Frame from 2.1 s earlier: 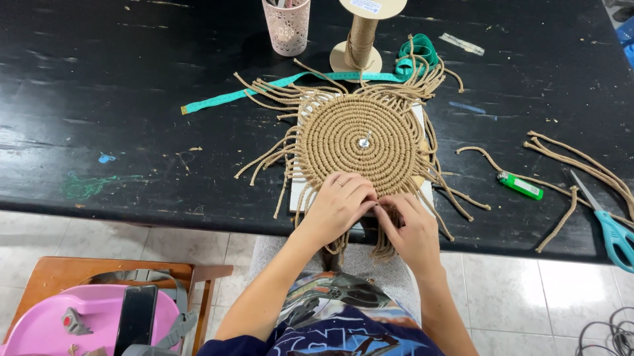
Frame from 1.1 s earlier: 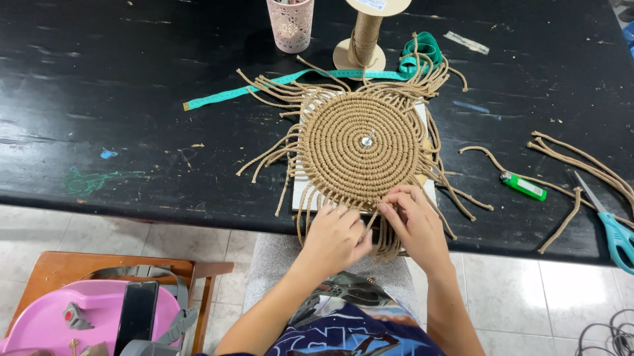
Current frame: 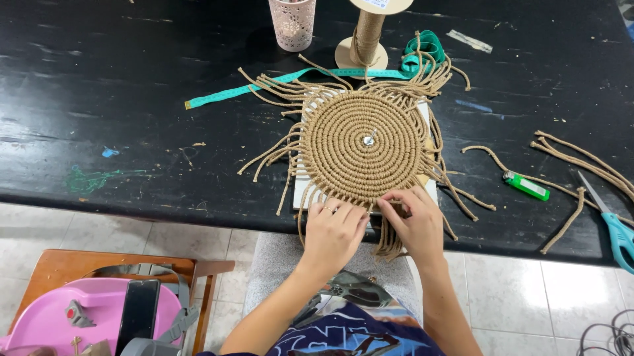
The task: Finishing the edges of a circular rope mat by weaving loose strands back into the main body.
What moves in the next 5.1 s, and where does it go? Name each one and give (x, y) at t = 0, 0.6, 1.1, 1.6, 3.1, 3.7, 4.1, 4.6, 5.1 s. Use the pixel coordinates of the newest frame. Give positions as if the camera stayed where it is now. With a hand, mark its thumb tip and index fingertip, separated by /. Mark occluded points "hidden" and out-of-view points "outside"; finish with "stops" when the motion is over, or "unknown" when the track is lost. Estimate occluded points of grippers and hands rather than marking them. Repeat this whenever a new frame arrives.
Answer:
left hand: (366, 216)/(363, 215) (371, 225)/(366, 228) (374, 202)/(367, 193) (375, 227)/(371, 222) (380, 201)/(378, 192) (390, 225)/(379, 205) (372, 202)/(372, 199) (367, 200)/(371, 204) (371, 227)/(360, 227)
right hand: (376, 201)/(382, 201) (376, 198)/(373, 202) (383, 200)/(383, 197) (383, 218)/(398, 215) (387, 207)/(387, 203) (387, 207)/(388, 208) (388, 214)/(386, 199) (383, 203)/(384, 199) (379, 202)/(385, 200)

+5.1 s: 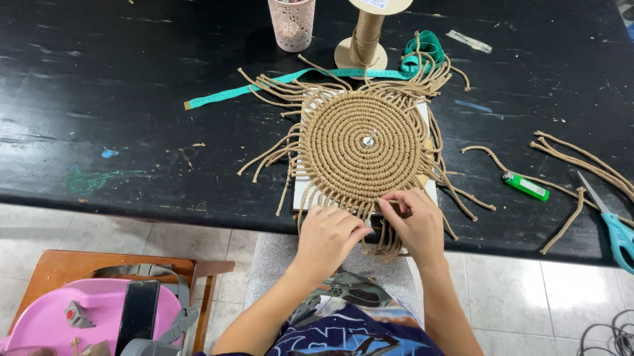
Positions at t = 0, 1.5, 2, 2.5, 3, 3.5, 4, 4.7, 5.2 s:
left hand: (371, 227)/(360, 227) (379, 207)/(372, 205) (383, 208)/(378, 202) (369, 207)/(369, 204) (369, 223)/(366, 224) (380, 219)/(367, 208) (384, 223)/(377, 210) (404, 193)/(399, 191) (388, 199)/(385, 190)
right hand: (379, 201)/(385, 200) (383, 206)/(385, 207) (385, 202)/(385, 204) (385, 204)/(388, 199) (382, 197)/(387, 195) (386, 211)/(394, 191) (384, 228)/(391, 227) (400, 209)/(398, 204) (394, 203)/(396, 199)

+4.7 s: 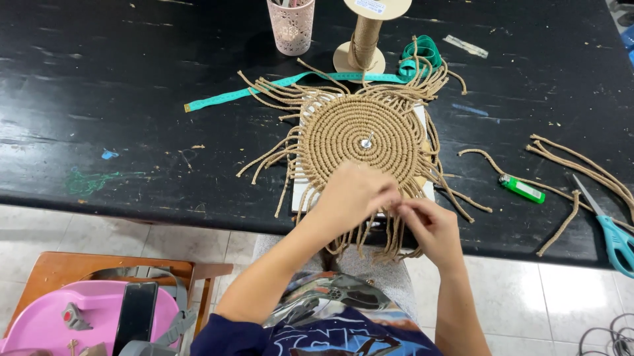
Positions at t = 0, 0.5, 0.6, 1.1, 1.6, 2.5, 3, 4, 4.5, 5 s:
left hand: (402, 194)/(398, 192) (387, 201)/(384, 192) (387, 199)/(384, 189) (390, 230)/(368, 236) (382, 199)/(382, 193) (383, 204)/(382, 201) (376, 214)/(388, 196) (381, 210)/(385, 198) (385, 205)/(384, 196) (381, 199)/(387, 196)

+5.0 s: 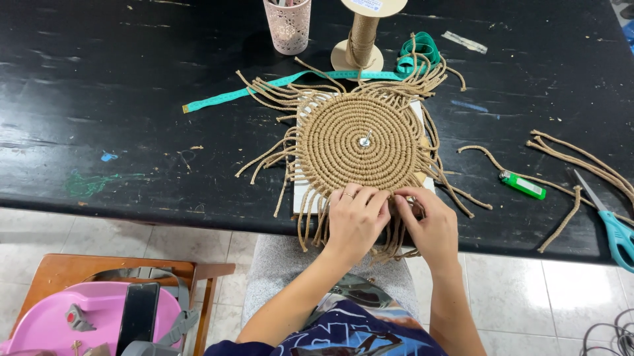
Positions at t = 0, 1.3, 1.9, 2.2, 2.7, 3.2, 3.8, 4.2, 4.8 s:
left hand: (381, 198)/(386, 195) (382, 199)/(380, 198) (378, 199)/(378, 198) (375, 195)/(377, 200) (371, 203)/(368, 201) (368, 208)/(364, 203) (370, 204)/(368, 201) (369, 209)/(364, 205) (368, 226)/(361, 228)
right hand: (396, 197)/(395, 195) (401, 206)/(397, 195) (397, 204)/(397, 204) (401, 197)/(394, 195) (379, 204)/(379, 196) (383, 204)/(384, 200) (379, 201)/(379, 197) stops

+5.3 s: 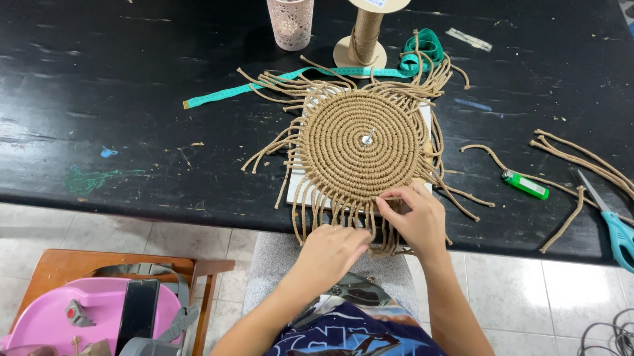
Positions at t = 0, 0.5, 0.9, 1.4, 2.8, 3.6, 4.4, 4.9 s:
left hand: (366, 248)/(368, 238) (381, 190)/(387, 183) (385, 196)/(381, 192) (377, 204)/(372, 201) (371, 206)/(366, 206) (376, 213)/(370, 215) (373, 229)/(358, 218) (374, 198)/(371, 196)

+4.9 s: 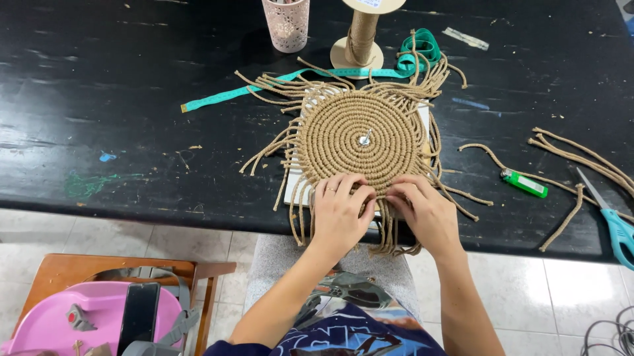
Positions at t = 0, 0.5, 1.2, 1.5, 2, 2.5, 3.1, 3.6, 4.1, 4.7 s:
left hand: (372, 198)/(370, 196) (377, 253)/(376, 251) (383, 244)/(384, 239) (390, 176)/(384, 167) (383, 198)/(381, 190) (388, 218)/(376, 212) (378, 202)/(375, 202) (376, 197)/(374, 193) (374, 199)/(371, 196) (369, 202)/(369, 201)
right hand: (389, 195)/(392, 195) (375, 231)/(393, 229) (388, 206)/(380, 205) (399, 196)/(389, 196) (386, 205)/(388, 199) (391, 203)/(388, 202) (394, 194)/(389, 189) (390, 208)/(392, 194) (394, 209)/(390, 196) (387, 201)/(385, 194)

